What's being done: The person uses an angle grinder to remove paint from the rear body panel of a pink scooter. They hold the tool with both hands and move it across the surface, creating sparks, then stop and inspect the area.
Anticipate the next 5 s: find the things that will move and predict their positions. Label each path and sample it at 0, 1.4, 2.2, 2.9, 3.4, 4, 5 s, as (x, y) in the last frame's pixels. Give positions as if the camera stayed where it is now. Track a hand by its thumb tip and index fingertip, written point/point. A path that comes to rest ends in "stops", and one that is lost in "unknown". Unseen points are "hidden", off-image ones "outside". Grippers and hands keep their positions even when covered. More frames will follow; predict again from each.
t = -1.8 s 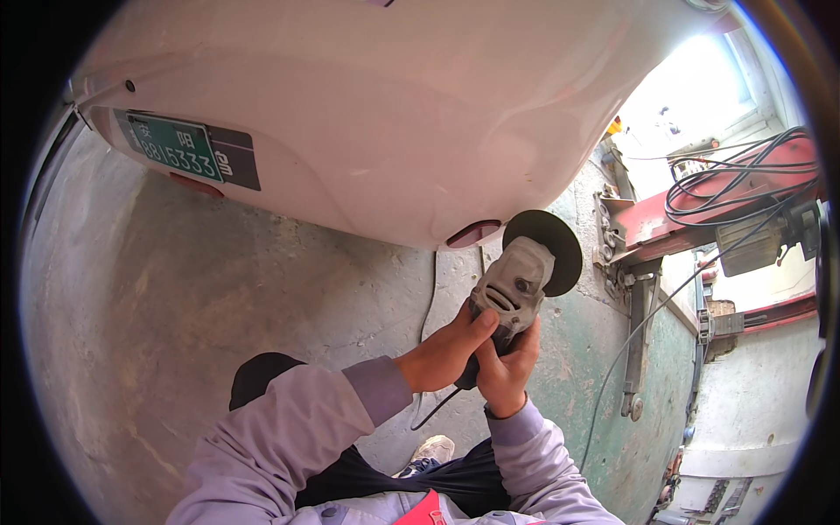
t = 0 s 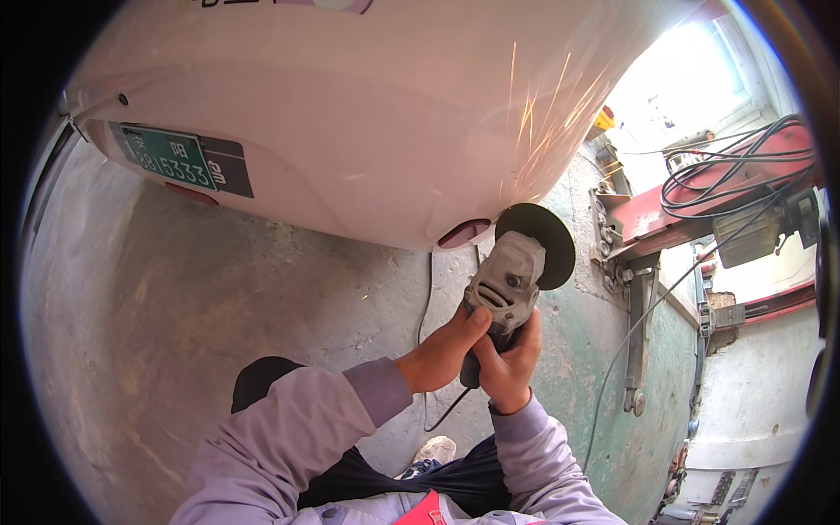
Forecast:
angle grinder: (504, 287) (484, 328) (487, 311) (493, 308) (496, 310) stops
left hand: (482, 307)/(496, 295) (478, 417)/(454, 347) (487, 411)/(457, 339) (487, 415)/(461, 347) (488, 415)/(461, 347) (485, 410)/(460, 347) (486, 407)/(463, 349)
right hand: (472, 330)/(502, 300) (486, 375)/(467, 341) (514, 349)/(459, 323) (525, 344)/(462, 323) (527, 345)/(466, 323) (527, 342)/(470, 321) (530, 340)/(478, 320)

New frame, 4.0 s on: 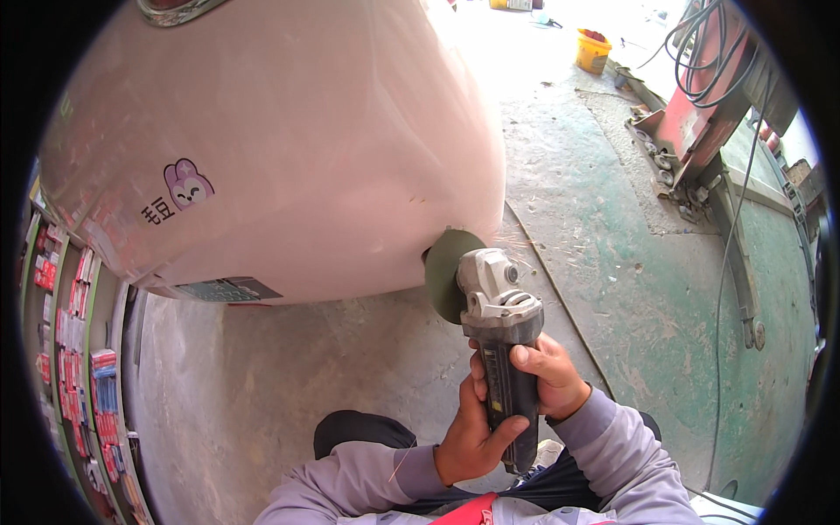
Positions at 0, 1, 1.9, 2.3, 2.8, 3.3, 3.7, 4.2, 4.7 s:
angle grinder: (500, 320) (505, 319) (538, 319) (520, 324) (502, 318) (515, 306) (501, 293) (504, 284) (508, 280)
left hand: (521, 421)/(486, 363) (522, 417)/(491, 364) (523, 405)/(506, 360) (519, 410)/(514, 372) (508, 416)/(512, 373) (495, 378)/(515, 342) (461, 343)/(504, 326) (457, 314)/(506, 302) (467, 317)/(507, 295)
right hand: (520, 349)/(476, 338) (524, 345)/(481, 336) (553, 342)/(508, 327) (523, 354)/(496, 337) (502, 356)/(484, 344) (491, 359)/(498, 325) (469, 350)/(492, 308) (462, 336)/(494, 293) (472, 330)/(504, 290)

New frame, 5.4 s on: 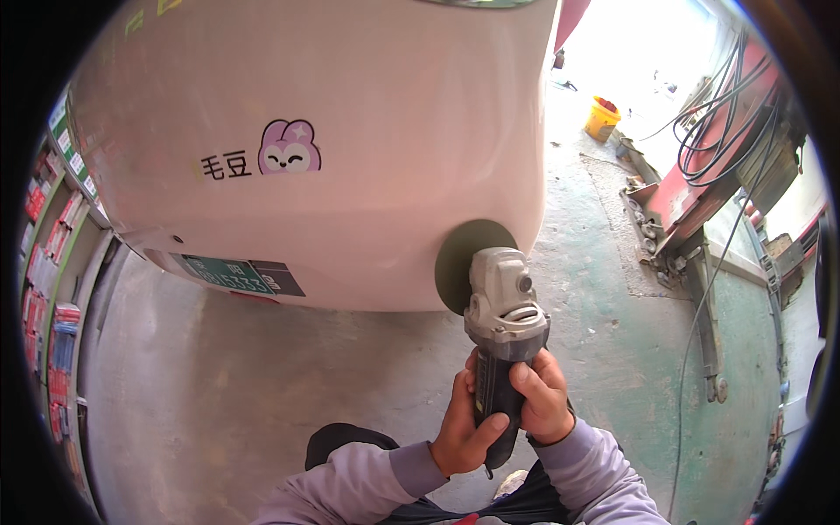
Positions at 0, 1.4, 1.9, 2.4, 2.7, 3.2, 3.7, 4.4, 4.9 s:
angle grinder: (505, 324) (480, 311) (475, 318) (487, 311) (481, 313) (483, 303) (474, 310) (463, 314) (456, 323)
left hand: (501, 419)/(482, 358) (500, 421)/(476, 361) (499, 420)/(477, 363) (502, 418)/(480, 361) (500, 417)/(477, 361) (505, 414)/(477, 351) (505, 413)/(475, 346) (488, 418)/(465, 359) (488, 419)/(464, 359)
right hand: (516, 371)/(486, 347) (500, 359)/(465, 341) (498, 362)/(462, 346) (512, 356)/(472, 340) (507, 357)/(467, 341) (505, 354)/(467, 333) (499, 355)/(462, 333) (486, 364)/(453, 342) (483, 366)/(457, 351)

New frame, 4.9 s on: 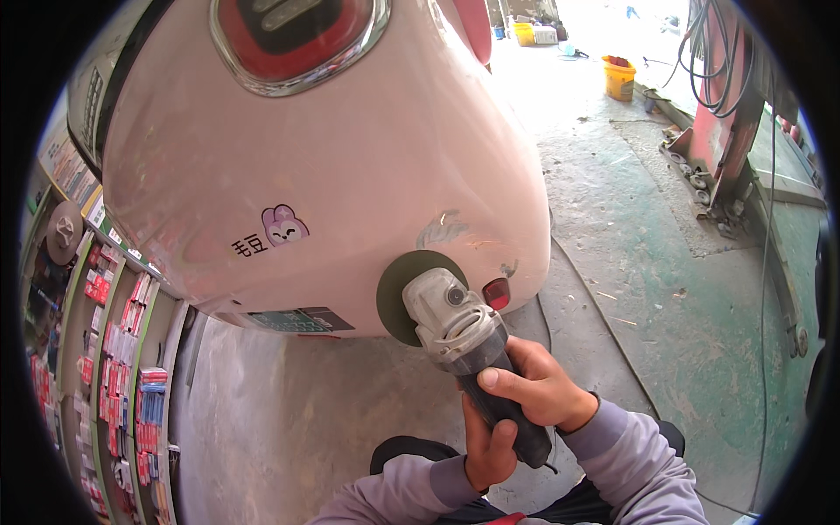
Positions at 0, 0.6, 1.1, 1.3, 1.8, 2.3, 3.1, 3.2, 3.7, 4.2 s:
angle grinder: (462, 333) (469, 333) (487, 307) (483, 309) (479, 316) (480, 311) (456, 327) (462, 318) (453, 323) (457, 325)
left hand: (503, 422)/(484, 365) (512, 421)/(492, 365) (517, 416)/(497, 361) (515, 415)/(494, 356) (514, 414)/(493, 354) (512, 414)/(490, 360) (483, 422)/(454, 379) stops
right hand: (481, 371)/(468, 359) (488, 370)/(471, 352) (504, 355)/(483, 348) (500, 357)/(481, 346) (500, 354)/(478, 343) (490, 361)/(474, 344) (457, 379)/(451, 346) (461, 375)/(452, 343) (457, 374)/(449, 342) (453, 376)/(446, 345)

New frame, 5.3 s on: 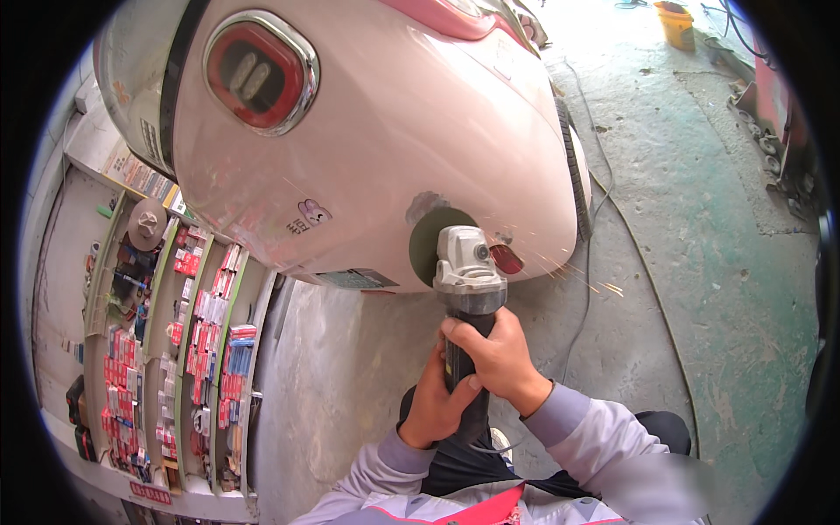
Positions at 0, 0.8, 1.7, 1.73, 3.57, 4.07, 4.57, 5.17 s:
left hand: (478, 378)/(458, 335) (481, 377)/(466, 337) (491, 378)/(497, 343) (490, 379)/(497, 343) (486, 373)/(481, 336) (480, 371)/(475, 333) (482, 372)/(477, 335) (480, 378)/(475, 343)
right hand: (446, 327)/(449, 320) (450, 328)/(458, 321) (457, 332)/(480, 319) (456, 331)/(480, 318) (450, 327)/(470, 314) (443, 323)/(464, 307) (448, 325)/(465, 316) (447, 334)/(462, 323)

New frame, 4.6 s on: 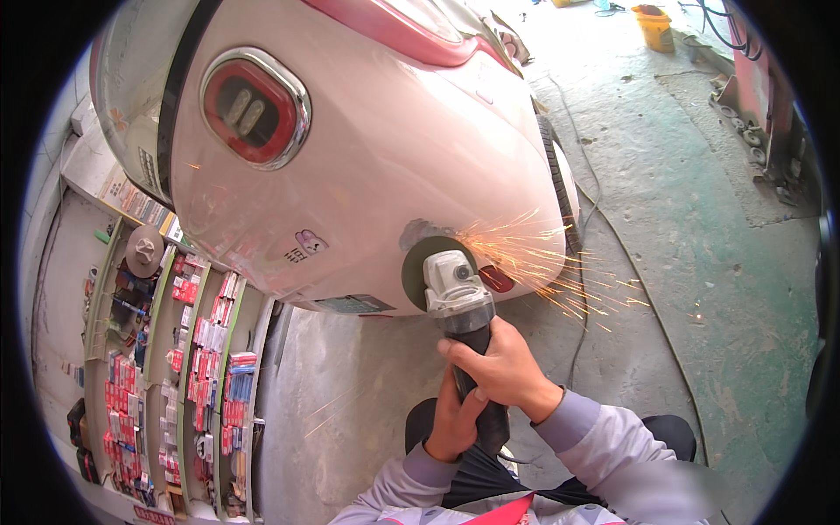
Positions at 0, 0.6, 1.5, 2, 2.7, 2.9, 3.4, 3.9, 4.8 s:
angle grinder: (458, 304) (456, 314) (444, 312) (441, 306) (470, 312) (470, 310) (456, 332) (463, 324) (484, 320)
left hand: (480, 388)/(474, 353) (478, 393)/(472, 361) (471, 393)/(464, 358) (468, 389)/(463, 357) (492, 393)/(478, 355) (488, 392)/(474, 357) (470, 410)/(451, 367) (474, 406)/(461, 362) (493, 403)/(492, 379)
right hand: (444, 345)/(460, 335) (444, 353)/(458, 342) (434, 354)/(448, 336) (432, 350)/(446, 333) (455, 350)/(469, 343) (455, 348)/(465, 348) (437, 368)/(442, 352) (442, 360)/(449, 346) (464, 351)/(477, 347)

